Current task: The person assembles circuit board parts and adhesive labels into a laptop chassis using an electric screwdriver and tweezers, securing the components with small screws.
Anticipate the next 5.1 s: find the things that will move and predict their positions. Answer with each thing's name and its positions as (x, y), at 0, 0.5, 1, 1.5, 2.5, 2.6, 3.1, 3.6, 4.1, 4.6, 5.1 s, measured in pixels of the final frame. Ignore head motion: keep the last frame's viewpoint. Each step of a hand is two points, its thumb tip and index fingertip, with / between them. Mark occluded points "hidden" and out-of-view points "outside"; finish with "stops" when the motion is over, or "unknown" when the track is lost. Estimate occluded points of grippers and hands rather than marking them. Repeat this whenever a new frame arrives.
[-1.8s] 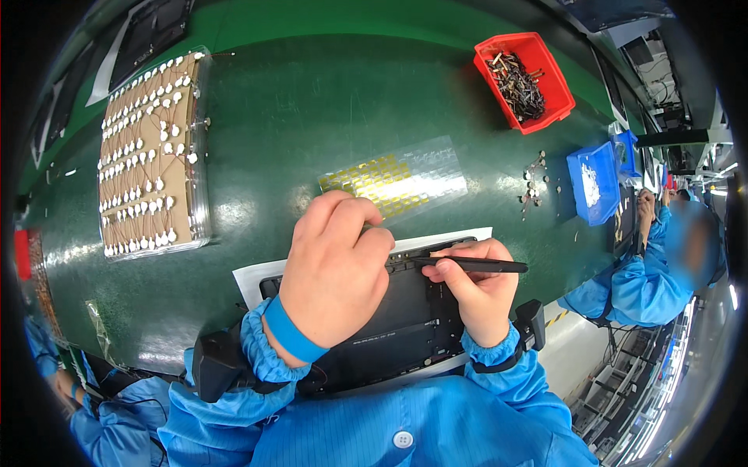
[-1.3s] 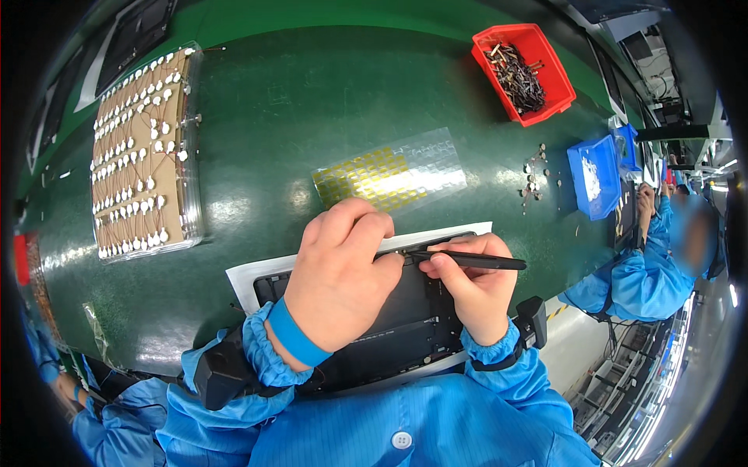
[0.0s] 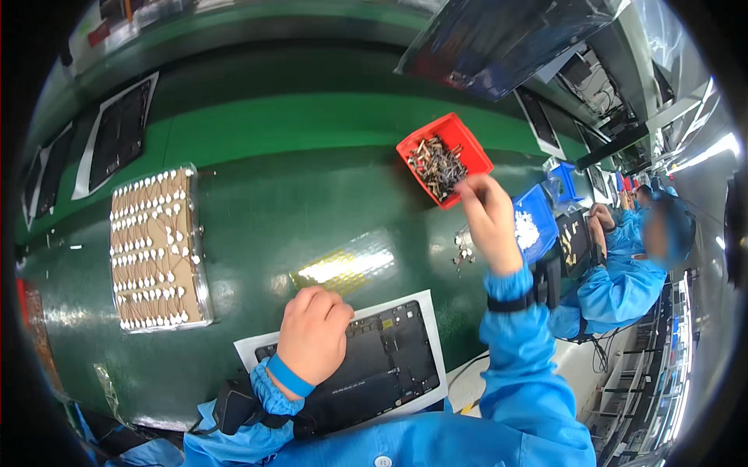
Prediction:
black tweezers: hidden (444, 136) (436, 256) (442, 281) (517, 264) (505, 253) (456, 213) (483, 269) (467, 285) (529, 238) (487, 249)
black chassis with white liner sheet: (356, 368) (356, 368) (356, 368) (356, 368) (371, 290) (281, 215) (205, 102) (359, 88) stops
small black flex cable: hidden hidden (400, 271) (412, 298) hidden hidden hidden hidden hidden hidden hidden
left hand: (331, 326)/(344, 316) (337, 324)/(347, 321) (337, 324)/(348, 318) (351, 327)/(350, 312) (272, 239)/(274, 220) (196, 167)/(197, 161) (167, 94)/(166, 101) (432, 288)/(458, 273) (448, 332)/(459, 297) (449, 328)/(462, 297) (451, 324)/(462, 297)
right hand: (454, 196)/(455, 195) (445, 148)/(451, 145) (416, 278)/(422, 276) (423, 299)/(425, 293) (494, 264)/(496, 261) (491, 251)/(491, 247) (452, 224)/(463, 224) (471, 276)/(473, 275) (464, 284)/(470, 279) (532, 244)/(535, 232) (483, 250)/(488, 245)

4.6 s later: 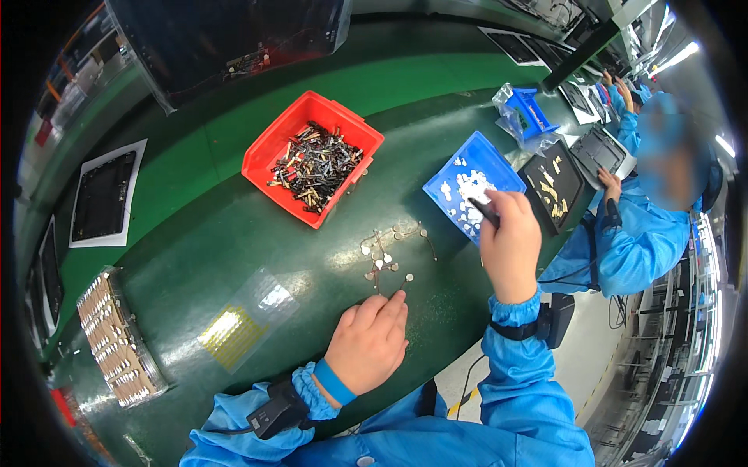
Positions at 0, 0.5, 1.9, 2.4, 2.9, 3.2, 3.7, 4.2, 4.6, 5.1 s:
black tweezers: (484, 211) (426, 241) (469, 233) (423, 238) (445, 290) (448, 273) (437, 283) (433, 276) (468, 224) (411, 272)
coin motor with wires: hidden hidden (419, 233) (424, 264) (429, 293) (439, 279) (435, 283) (431, 286) (428, 289) hidden
left hand: (398, 347)/(404, 310) (399, 342)/(402, 311) (397, 337)/(402, 316) (401, 336)/(405, 320) (418, 353)/(430, 327) (420, 362)/(432, 329) (424, 364)/(431, 324) (425, 362)/(428, 323) (424, 364)/(428, 330) (423, 364)/(425, 338)
right hand: (491, 216)/(490, 201) (421, 243)/(425, 236) (465, 231)/(463, 214) (432, 249)/(438, 238) (436, 294)/(445, 294) (446, 283)/(453, 278) (441, 295)/(450, 294) (438, 288)/(447, 287) (464, 229)/(470, 223) (411, 268)/(412, 258)

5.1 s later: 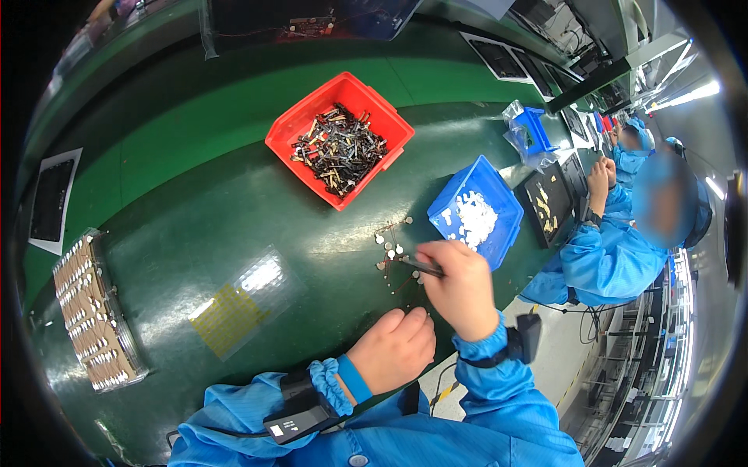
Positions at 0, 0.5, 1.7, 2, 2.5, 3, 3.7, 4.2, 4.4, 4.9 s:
black tweezers: (422, 266) (402, 226) (455, 298) (452, 302) (444, 313) (491, 249) (434, 233) (467, 298) (458, 312) (440, 312)
left hand: (421, 358)/(426, 332) (420, 362)/(418, 345) (428, 344)/(428, 327) (426, 344)/(427, 327) (416, 350)/(422, 325) (422, 347)/(425, 328) (418, 348)/(419, 336) (421, 359)/(434, 334) stops
right hand: (422, 262)/(425, 252) (426, 237)/(425, 236) (452, 296)/(452, 289) (448, 300)/(450, 293) (437, 306)/(446, 298) (493, 257)/(495, 240) (429, 242)/(437, 238) (454, 299)/(462, 303) (450, 307)/(458, 304) (446, 307)/(451, 298)

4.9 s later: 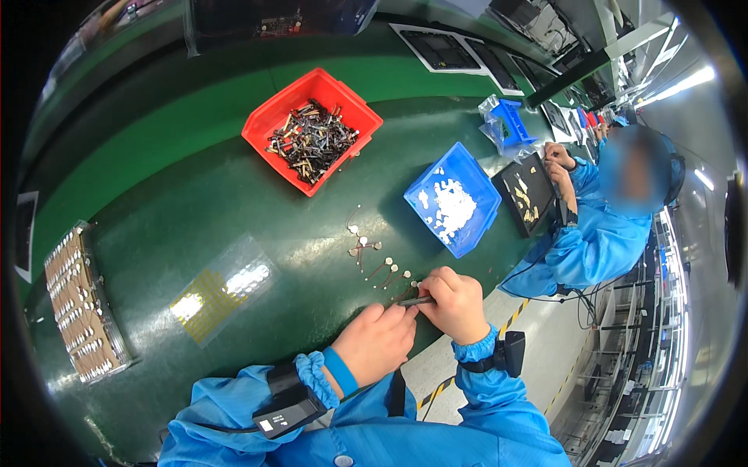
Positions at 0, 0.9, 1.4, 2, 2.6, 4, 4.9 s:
black tweezers: (417, 301) (472, 229) (370, 231) (425, 224) (404, 279) (470, 288) (419, 304)
coin motor with wires: hidden hidden hidden (379, 236) (390, 273) (437, 296) (437, 296)
left hand: (399, 354)/(406, 321) (398, 343)/(405, 328) (378, 325)/(366, 321) (368, 254)/(367, 243) (380, 287)/(384, 278) (353, 254)/(353, 247) (391, 275)/(391, 271)
right hand: (423, 297)/(427, 287) (476, 235)/(477, 217) (369, 243)/(380, 236) (385, 236)/(393, 234) (397, 278)/(402, 268) (447, 278)/(451, 268) (403, 279)/(409, 271)

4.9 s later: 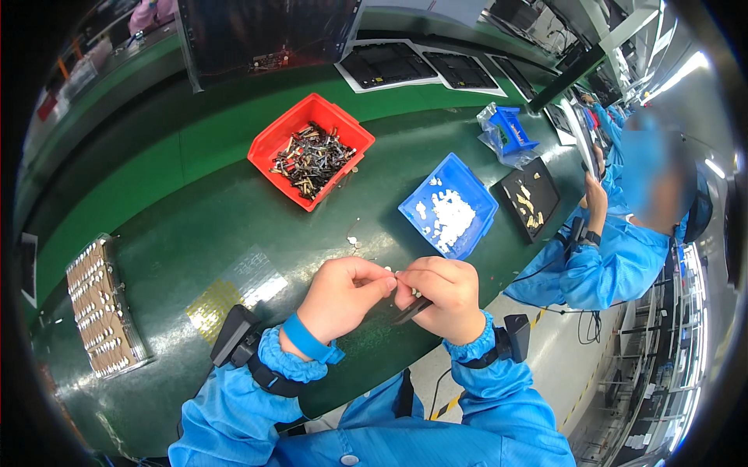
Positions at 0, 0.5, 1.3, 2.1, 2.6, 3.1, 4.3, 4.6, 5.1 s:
black tweezers: (413, 309) (474, 218) (365, 345) (361, 349) (367, 323) (449, 318) (332, 395) (344, 371) (301, 289)
black chassis with white liner sheet: (385, 65) (385, 65) (385, 65) (340, 77) (123, 105) hidden (268, 375) (259, 382) (259, 382)
coin motor with wires: (390, 271) (406, 268) hidden hidden hidden hidden hidden hidden hidden
left hand: (388, 283)/(389, 280) (400, 277)/(399, 273) (231, 134)/(231, 138) (227, 103)/(224, 92) (87, 123)/(78, 122) unknown
right hand: (398, 286)/(402, 278) (477, 228)/(479, 220) (338, 340)/(340, 333) (340, 339)/(341, 334) (345, 314)/(349, 311) (410, 304)/(414, 300) (331, 402)/(334, 396) (329, 380)/(337, 372) (277, 303)/(279, 288)

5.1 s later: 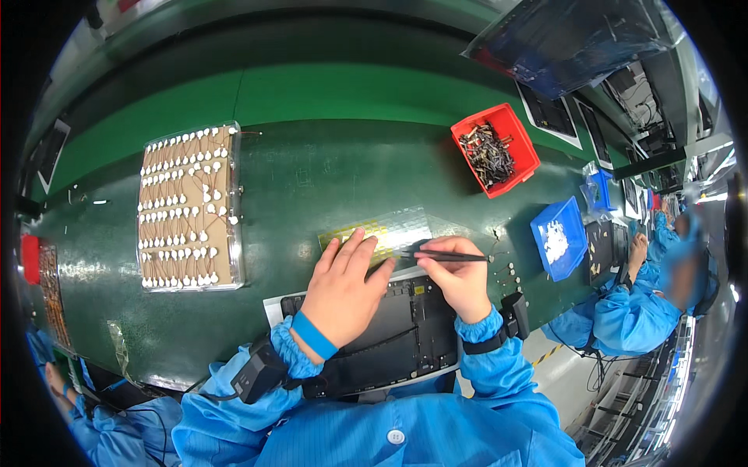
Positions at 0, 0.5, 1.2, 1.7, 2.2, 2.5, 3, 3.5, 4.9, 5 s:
black tweezers: (450, 257) (446, 271) (457, 268) (451, 296) (448, 296) (448, 297) (447, 296) hidden (483, 262) (473, 265)
left hand: (379, 290)/(391, 262) (377, 293)/(390, 264) (375, 293)/(391, 263) (370, 296)/(384, 285) (371, 298)/(386, 288) (377, 302)/(390, 292) (377, 296)/(383, 285) stops
right hand: (419, 262)/(427, 250) (416, 270)/(429, 264) (430, 271)/(442, 262) (421, 298)/(438, 292) (420, 297)/(437, 292) (419, 296)/(435, 292) (417, 297)/(432, 292) (505, 161)/(501, 167) (456, 273)/(458, 268) (451, 276)/(452, 271)

